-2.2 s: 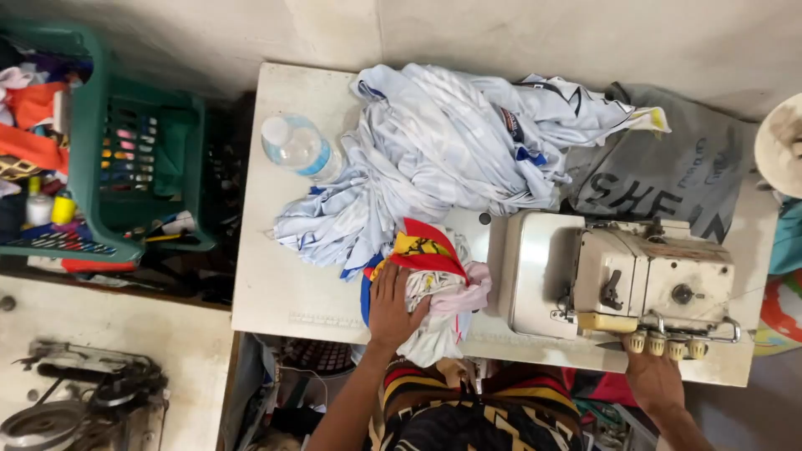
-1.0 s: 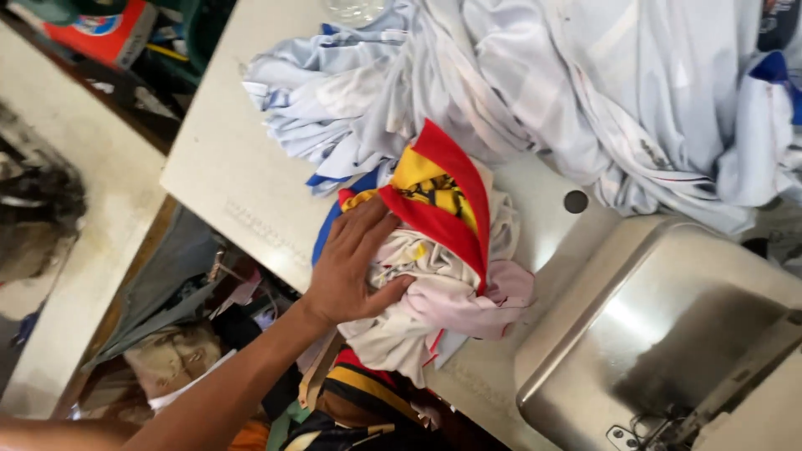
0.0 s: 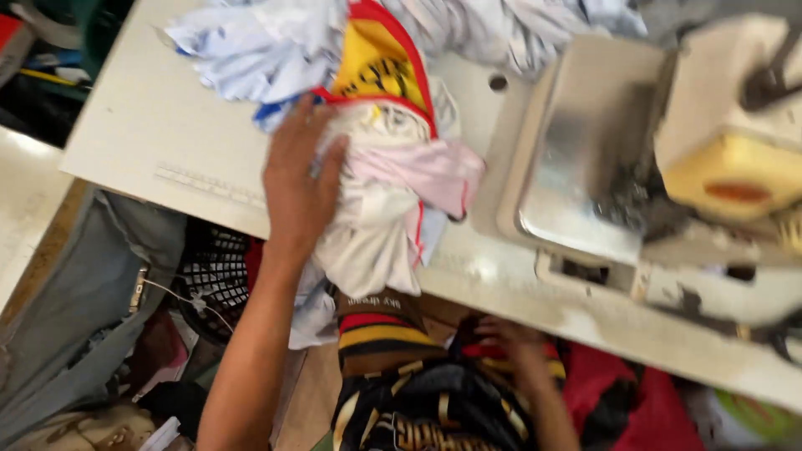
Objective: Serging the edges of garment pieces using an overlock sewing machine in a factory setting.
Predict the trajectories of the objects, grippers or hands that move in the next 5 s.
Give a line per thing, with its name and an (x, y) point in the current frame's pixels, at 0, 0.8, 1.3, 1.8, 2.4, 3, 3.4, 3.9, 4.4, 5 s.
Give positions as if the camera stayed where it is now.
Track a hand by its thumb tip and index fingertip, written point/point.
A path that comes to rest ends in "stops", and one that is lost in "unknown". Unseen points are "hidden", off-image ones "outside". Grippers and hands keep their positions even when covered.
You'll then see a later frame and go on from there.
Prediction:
white jersey with red and yellow trim: (382, 163) (297, 235) (331, 250) (353, 260) outside (286, 446) outside (454, 369) (489, 337) (465, 261)
left hand: (340, 141)/(330, 110) (72, 162)/(49, 156) unknown
right hand: (496, 332)/(483, 324) (709, 378)/(719, 374) outside/(535, 350) outside unknown

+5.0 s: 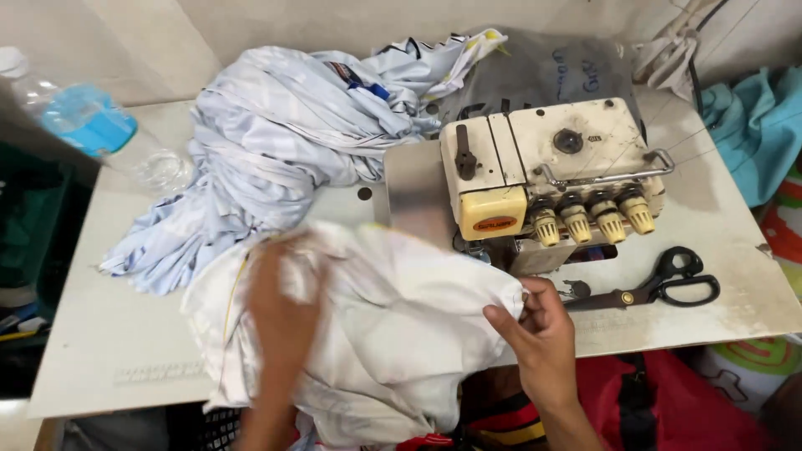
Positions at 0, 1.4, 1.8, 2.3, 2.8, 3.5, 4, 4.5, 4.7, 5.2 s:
white jersey with red and yellow trim: (366, 332) (338, 297) (337, 307) (337, 315) (336, 306) (367, 296) (370, 315) (336, 319) (337, 318) (362, 321)
black tailor's scissors: (642, 293) (642, 293) (642, 293) (642, 293) (642, 293) (642, 293) (642, 305) (528, 344) (488, 346) (602, 298)
left hand: (313, 256)/(296, 238) (468, 255)/(459, 235) (476, 270)/(471, 258) (485, 276)/(473, 258) (464, 242)/(457, 212) (427, 167)/(422, 167) (404, 288)/(396, 291) (437, 369)/(431, 373) (444, 372)/(438, 377) (342, 334)/(321, 310)
right hand: (490, 309)/(510, 288) (488, 267)/(505, 254) (483, 314)/(498, 303) (488, 350)/(488, 347) (482, 338)/(482, 347) (539, 321)/(545, 295) (592, 336)/(590, 321) (494, 363)/(514, 356) (474, 362)/(492, 345) (533, 306)/(528, 294)

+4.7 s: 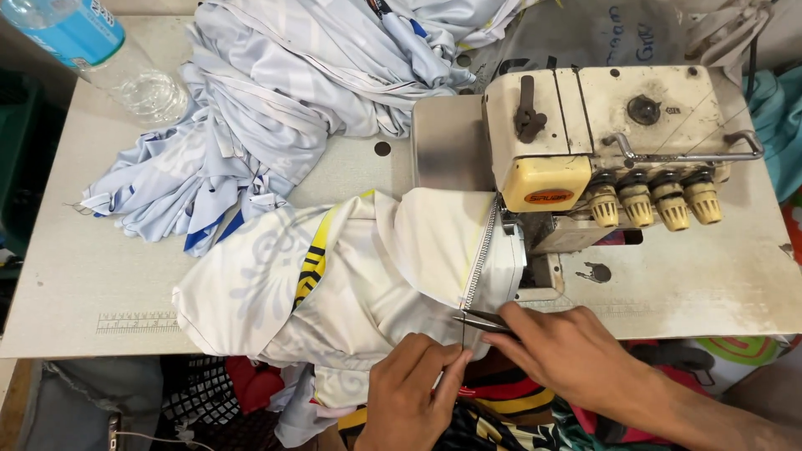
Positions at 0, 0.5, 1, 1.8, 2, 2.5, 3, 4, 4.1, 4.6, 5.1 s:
white jersey with red and yellow trim: (351, 286) (370, 288) (385, 280) (386, 263) (396, 258) (390, 239) (384, 245) (405, 242) (402, 247) (404, 257) (395, 250)
black tailor's scissors: (504, 327) (628, 287) (611, 261) stops
left hand: (467, 353)/(460, 358) (348, 301)/(327, 273) (365, 256)/(347, 227) (502, 228)/(492, 189) (484, 187)/(488, 153) (396, 256)/(380, 211) (488, 256)/(490, 240) (471, 149)/(468, 110) (455, 164)/(435, 120) (363, 252)/(360, 228) (508, 246)/(491, 222)
right hand: (490, 343)/(511, 327) (553, 290)/(550, 276) (506, 314)/(511, 288) (498, 334)/(501, 336) (495, 317)/(497, 325) (497, 326)/(501, 344) (493, 327)/(496, 349) (503, 289)/(492, 287) (504, 296)/(493, 291) (492, 328)/(488, 318) (515, 335)/(506, 333)

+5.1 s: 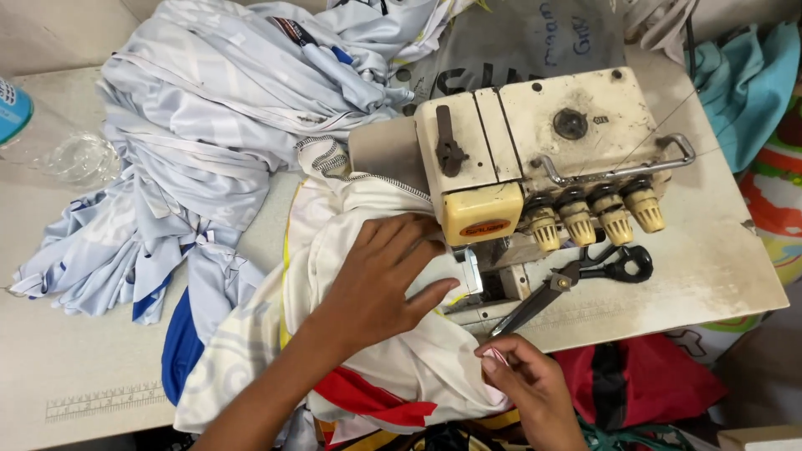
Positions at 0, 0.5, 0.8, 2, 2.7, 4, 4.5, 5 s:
white jersey with red and yellow trim: (338, 301) (349, 307) (337, 297) (338, 291) (340, 287) (354, 278) (335, 290) (341, 305)
left hand: (456, 279)/(436, 255) (417, 233)/(399, 228) (425, 309)/(419, 289) (423, 289)/(421, 268) (406, 253)/(402, 249) (401, 162)/(387, 137) (401, 236)/(388, 234) (401, 252)/(390, 249)
right hand: (485, 360)/(477, 357) (478, 330)/(458, 320) (486, 340)/(491, 324) (476, 317)/(476, 292) (459, 295)/(476, 273) (469, 319)/(465, 306) (452, 343)/(466, 319) (480, 333)/(485, 310)

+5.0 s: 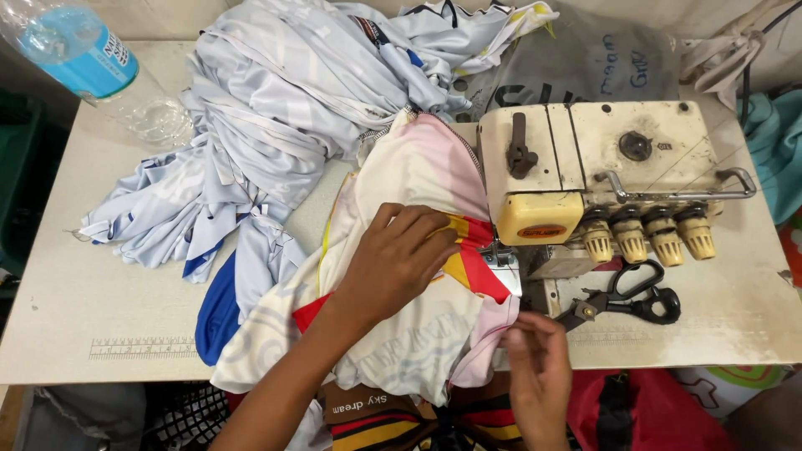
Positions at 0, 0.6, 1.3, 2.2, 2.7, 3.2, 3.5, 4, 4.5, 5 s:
white jersey with red and yellow trim: (388, 288) (399, 265) (405, 268) (387, 287) (393, 277) (394, 258) (392, 266) (397, 280) (400, 258) (402, 262)
left hand: (459, 244)/(449, 240) (486, 263)/(480, 257) (465, 219)/(457, 203) (523, 310)/(514, 297) (500, 269)/(493, 226) (472, 191)/(468, 148) (455, 159)/(428, 133) (407, 269)/(373, 226) (346, 193)/(291, 147) (510, 299)/(503, 273)
right hand: (514, 336)/(520, 316) (513, 328)/(520, 306) (500, 306)/(512, 282) (499, 354)/(483, 347) (494, 339)/(482, 354) (501, 321)/(488, 310) (498, 324)/(511, 312) (444, 363)/(441, 330) (519, 335)/(521, 310) (511, 329)/(517, 324)

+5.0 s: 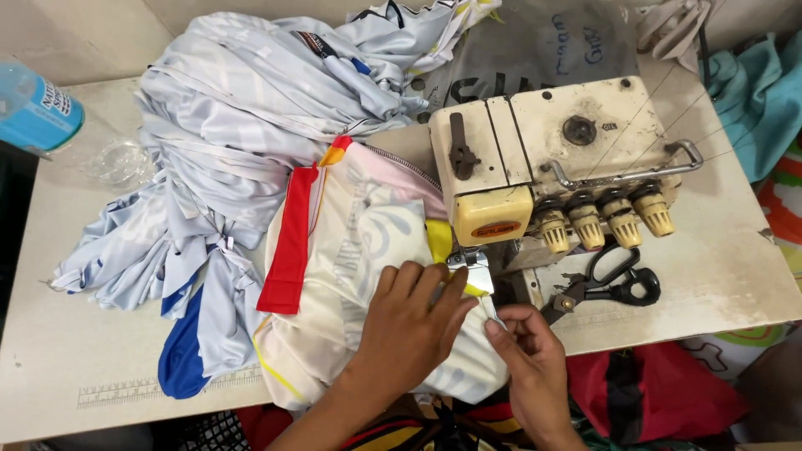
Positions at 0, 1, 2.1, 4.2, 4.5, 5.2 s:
white jersey with red and yellow trim: (370, 276) (372, 268) (373, 266) (320, 322) (356, 313) (358, 312)
left hand: (477, 301)/(466, 276) (477, 299)/(452, 288) (481, 278)/(456, 257) (141, 258)/(107, 261) (263, 282)/(240, 264) (481, 306)/(462, 285)
right hand: (490, 328)/(495, 321) (497, 312)/(500, 312) (492, 316)/(498, 305) unknown

